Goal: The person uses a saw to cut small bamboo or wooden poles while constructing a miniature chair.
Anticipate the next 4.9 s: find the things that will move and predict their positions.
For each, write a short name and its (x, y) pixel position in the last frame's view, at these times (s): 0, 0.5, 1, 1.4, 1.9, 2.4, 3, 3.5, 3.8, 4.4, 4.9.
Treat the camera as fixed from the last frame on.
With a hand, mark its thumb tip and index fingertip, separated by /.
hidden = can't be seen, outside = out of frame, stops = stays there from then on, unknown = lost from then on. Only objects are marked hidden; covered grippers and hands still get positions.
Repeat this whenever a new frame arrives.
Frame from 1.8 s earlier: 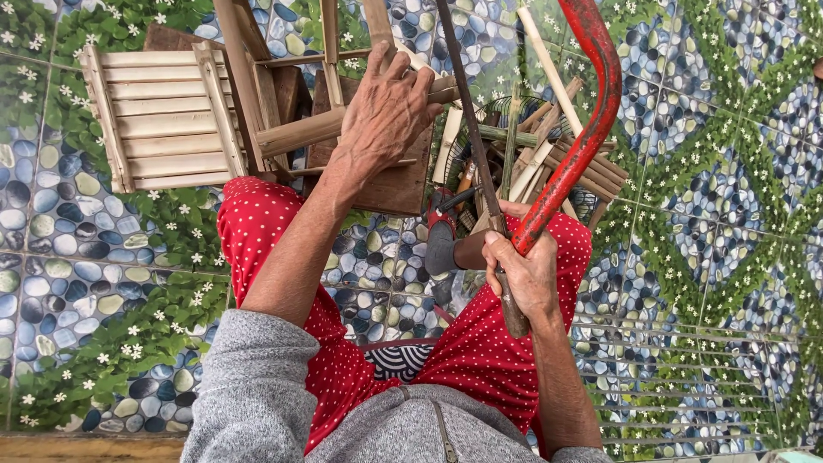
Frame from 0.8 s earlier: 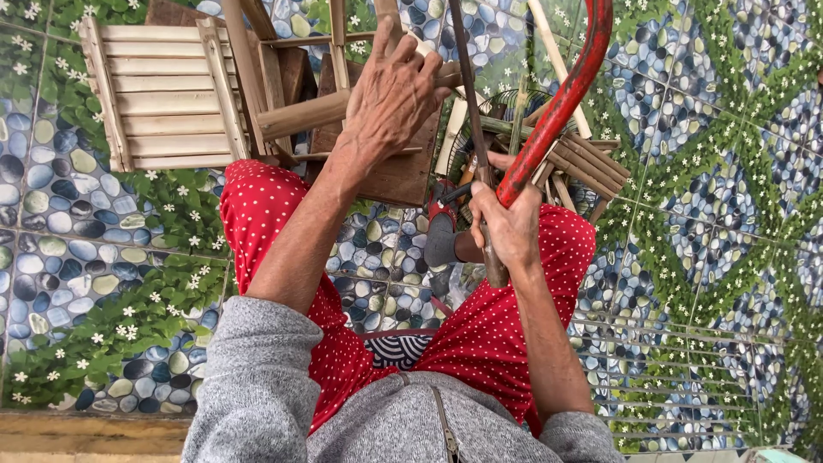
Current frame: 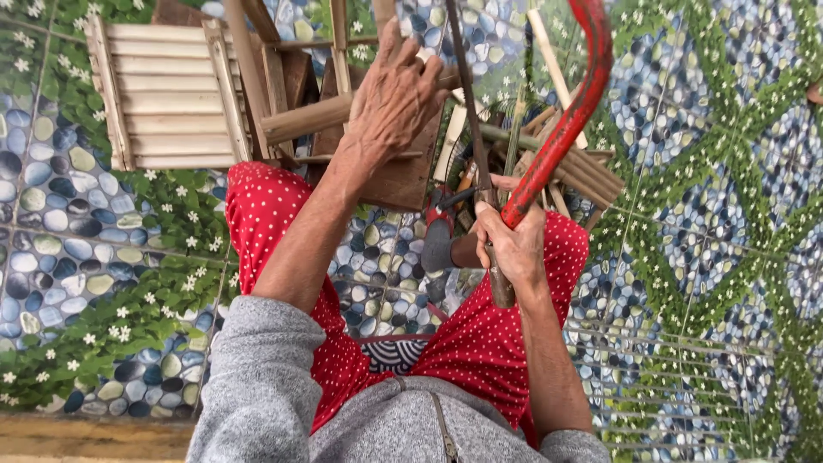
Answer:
red bow saw: (585, 100) (577, 76) (569, 82) (580, 76) (579, 75) (579, 80) (585, 88) (580, 70) (589, 111) (583, 106) (578, 102)
miniature bamboo chair frame: (338, 54) (343, 36) (341, 39) (340, 39) (339, 40) (337, 40) (339, 46) (339, 50) (336, 48) (343, 54) (345, 69)
right hand: (479, 205)/(484, 182) (478, 180)/(485, 153) (468, 178)/(477, 156) (467, 173)/(481, 151) (467, 175)/(480, 149) (464, 172)/(461, 177) (478, 194)/(492, 166) (480, 181)/(494, 154) (483, 214)/(496, 184) (480, 207)/(493, 180) (479, 196)/(490, 167)

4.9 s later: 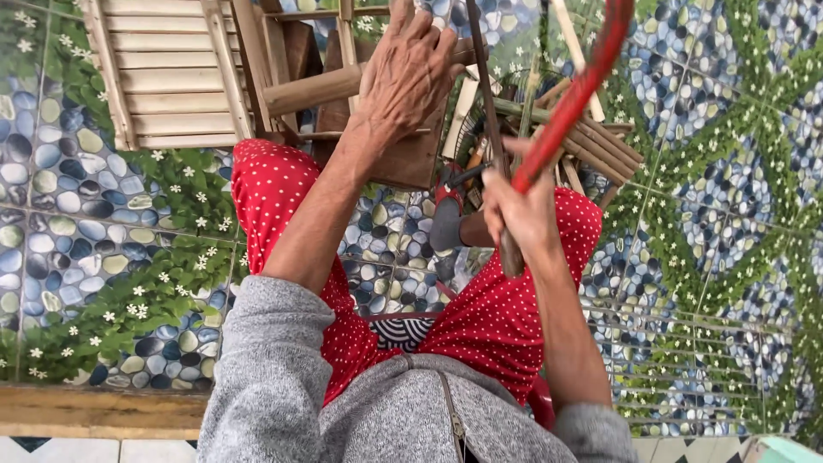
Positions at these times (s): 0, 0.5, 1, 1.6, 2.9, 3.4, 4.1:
red bow saw: (594, 72) (608, 63) (594, 62) (594, 104) (589, 101) stops
miniature bamboo chair frame: (346, 41) (344, 37) (344, 46) (342, 36) (343, 9) stops
right hand: (487, 176)/(499, 145) (479, 159)/(491, 138) (470, 158)/(484, 137) (474, 200)/(487, 174) (485, 192)/(483, 163) stops

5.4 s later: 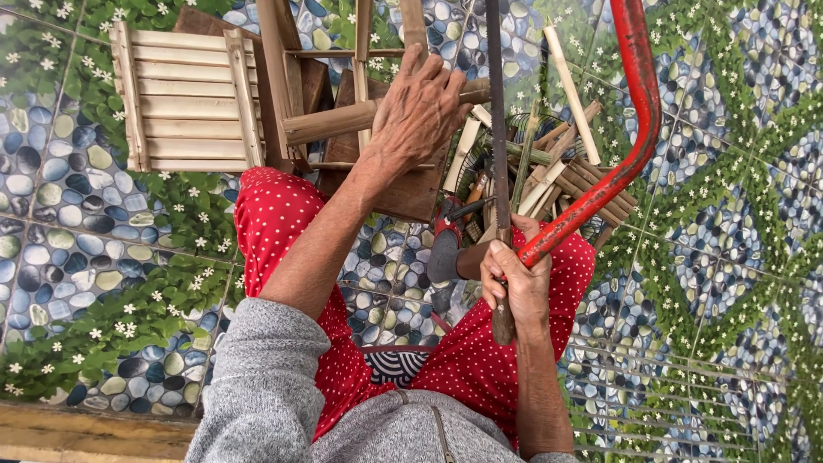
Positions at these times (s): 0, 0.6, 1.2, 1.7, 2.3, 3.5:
red bow saw: (640, 154) (631, 161) (628, 158) (612, 158) (595, 141) (601, 138)
miniature bamboo chair frame: (360, 62) (361, 63) (355, 67) (363, 75) (361, 85) hidden
right hand: (493, 245)/(502, 221) (497, 258)/(506, 232) (501, 257)/(512, 223) (501, 254)/(515, 222) (489, 227)/(504, 198) (484, 225)/(496, 199)

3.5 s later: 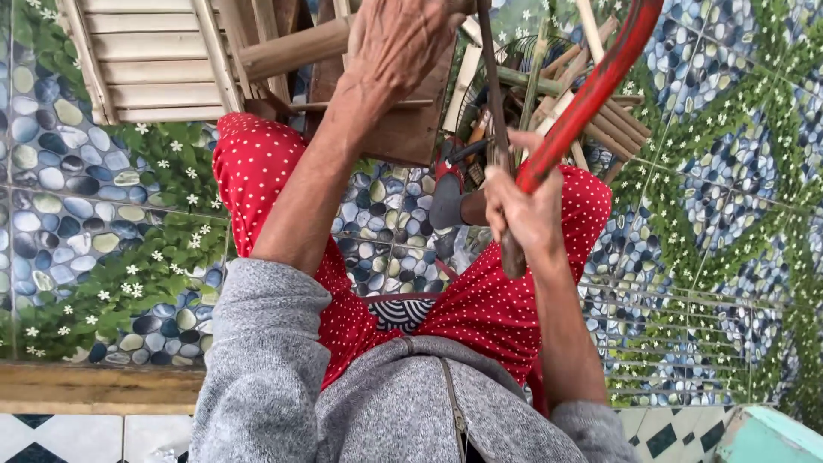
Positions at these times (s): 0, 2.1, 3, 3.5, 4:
red bow saw: (622, 54) (590, 57) (566, 40) (614, 77) (612, 63)
miniature bamboo chair frame: hidden (317, 46) (313, 37) (290, 43) (306, 44)
right hand: (487, 166)/(501, 135) (482, 149)/(497, 117) (470, 139)/(484, 108) (483, 172)/(497, 138) (480, 164)/(496, 129)

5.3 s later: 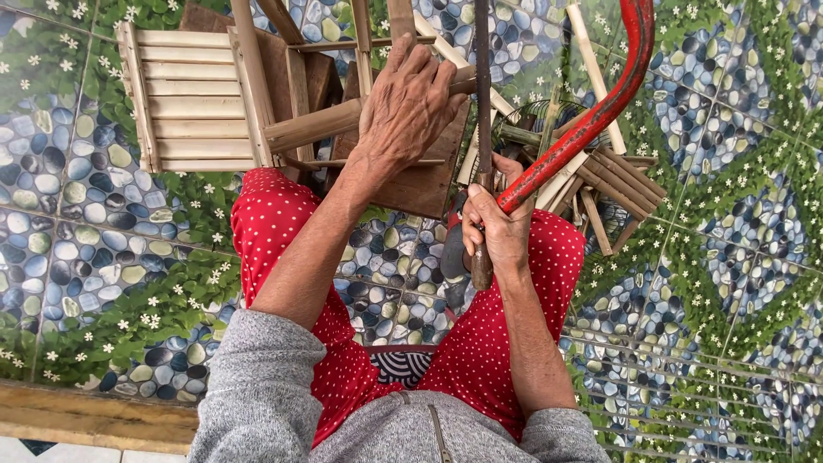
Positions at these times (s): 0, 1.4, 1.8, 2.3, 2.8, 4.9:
red bow saw: (626, 87) (628, 142) (612, 153) (577, 171) (580, 157) (553, 136)
miniature bamboo chair frame: (363, 57) (347, 65) (362, 63) (352, 69) (343, 79) (333, 108)
left hand: (466, 92)/(441, 76) (465, 97)/(439, 81) (465, 100)/(436, 82) (460, 93)/(437, 78) (465, 95)/(439, 81) (429, 97)/(422, 91)
right hand: (471, 190)/(485, 160) (485, 252)/(498, 221) (482, 253)/(497, 220) (477, 249)/(490, 220) (482, 241)/(495, 213) (475, 197)/(491, 170)

